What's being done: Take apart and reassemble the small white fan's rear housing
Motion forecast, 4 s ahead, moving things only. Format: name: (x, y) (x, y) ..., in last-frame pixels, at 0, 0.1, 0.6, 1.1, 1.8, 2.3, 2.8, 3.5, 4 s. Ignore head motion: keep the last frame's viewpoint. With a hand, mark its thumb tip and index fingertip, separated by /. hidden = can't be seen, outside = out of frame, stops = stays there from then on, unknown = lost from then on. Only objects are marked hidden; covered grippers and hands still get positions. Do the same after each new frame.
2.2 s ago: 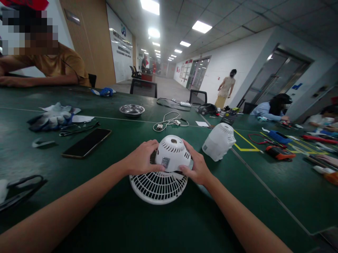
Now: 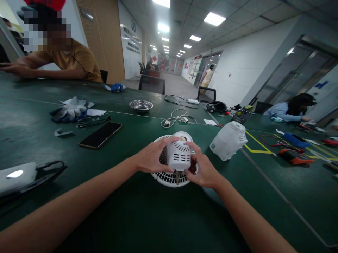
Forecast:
white round fan grille with motor: (171, 169) (172, 168) (172, 160) (178, 151) (169, 144) stops
small white domed motor cover: (178, 155) (180, 154) (186, 145) (195, 144) (206, 144) (207, 148) stops
large white vented fan housing: (228, 141) (228, 141) (228, 141) (228, 141) (228, 141) (229, 137) (228, 131) (237, 136) (243, 134)
left hand: (173, 171)/(178, 137) (175, 172)/(178, 138) (160, 137)/(161, 135) (163, 140)/(163, 141) (157, 139)/(156, 140) stops
right hand: (185, 172)/(184, 142) (182, 173)/(185, 141) (189, 159)/(197, 135) unknown

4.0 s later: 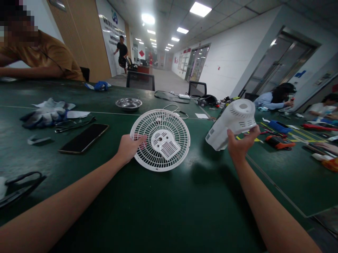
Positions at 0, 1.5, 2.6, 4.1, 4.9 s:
white round fan grille with motor: (160, 141) (167, 149) (161, 155) (159, 171) (162, 166)
small white domed motor cover: (198, 142) (198, 142) (187, 128) (173, 147) (168, 151)
large white vented fan housing: (231, 125) (223, 132) stops
left hand: (147, 137)/(146, 138) (133, 124)/(149, 138) (149, 137)/(151, 132) (163, 161)/(166, 138) (163, 168)/(167, 134)
right hand: (227, 131)/(248, 123) (183, 147)/(186, 136) (193, 137)/(195, 128) (172, 161)/(178, 132) (176, 167)/(172, 139)

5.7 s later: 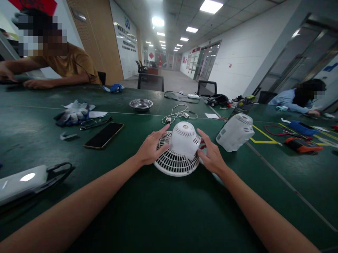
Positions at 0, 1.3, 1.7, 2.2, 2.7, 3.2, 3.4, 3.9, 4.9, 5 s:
white round fan grille with motor: (176, 159) (181, 146) (172, 140) stops
small white domed motor cover: (185, 140) hidden (211, 138) (198, 133) stops
large white vented fan housing: (235, 132) (235, 132) (235, 132) (236, 130) (247, 120) (233, 126) (237, 128) (240, 128) (234, 132) (234, 132)
left hand: (169, 143)/(168, 125) (164, 137)/(163, 138) (158, 135)/(157, 135) stops

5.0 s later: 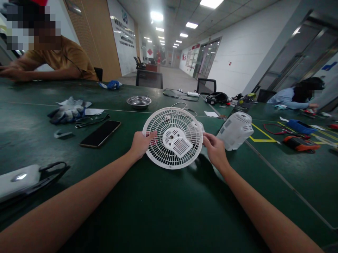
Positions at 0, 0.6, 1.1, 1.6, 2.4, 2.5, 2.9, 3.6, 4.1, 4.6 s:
white round fan grille with motor: (173, 138) (181, 140) (170, 155) (170, 154) (169, 157) (170, 157) (169, 168) (169, 169) (174, 161) (175, 162)
small white domed motor cover: (199, 131) (199, 131) (199, 131) (196, 133) (182, 140) (182, 140) (183, 143) (182, 143) (183, 144) (181, 148)
left hand: (157, 132)/(156, 135) (146, 122)/(159, 132) (158, 135)/(163, 136) (160, 136)/(164, 137) (160, 134)/(162, 133) (160, 133)/(160, 129) (177, 157)/(175, 137) (176, 158)/(174, 140) (172, 153)/(176, 128) (175, 165)/(177, 127)
right hand: (200, 137)/(199, 134) (197, 142)/(199, 130) (185, 158)/(190, 136) (196, 141)/(204, 128) (187, 153)/(193, 130) (187, 154)/(193, 130) (190, 156)/(192, 130) (184, 158)/(189, 130) (184, 164)/(191, 130) (188, 165)/(186, 135)

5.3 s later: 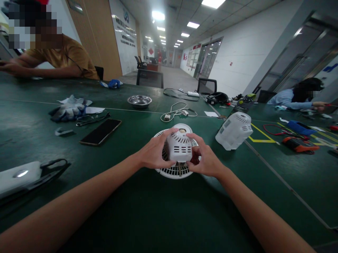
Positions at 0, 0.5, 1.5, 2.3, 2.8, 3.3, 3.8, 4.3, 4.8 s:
white round fan grille with motor: (175, 162) (174, 161) (184, 140) (182, 144) (171, 135) stops
small white domed motor cover: (180, 146) (181, 147) (201, 128) (207, 134) (210, 136) (211, 137) (211, 137) hidden hidden
large white vented fan housing: (234, 131) (234, 131) (234, 131) (234, 131) (234, 131) (237, 129) (249, 119) (227, 124) (239, 127)
left hand: (174, 163)/(177, 129) (176, 165)/(177, 129) (153, 130)/(158, 125) (165, 138)/(164, 137) (158, 134)/(156, 133) stops
right hand: (188, 164)/(184, 135) (184, 166)/(185, 134) (201, 140)/(202, 129) unknown

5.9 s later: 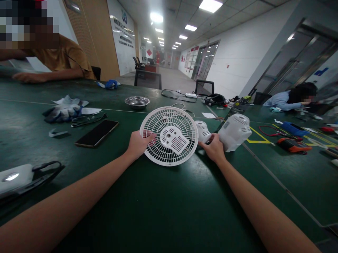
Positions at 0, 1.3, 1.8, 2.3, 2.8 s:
white round fan grille with motor: (169, 136) (172, 151) (168, 155) stops
small white domed motor cover: (202, 132) (196, 131) stops
left hand: (156, 135)/(154, 134) (146, 123)/(154, 138) (157, 135)/(158, 138) stops
right hand: (198, 141)/(209, 135) (190, 149)/(194, 140) (184, 157)/(189, 144) (196, 141)/(202, 130) (205, 133)/(207, 131)

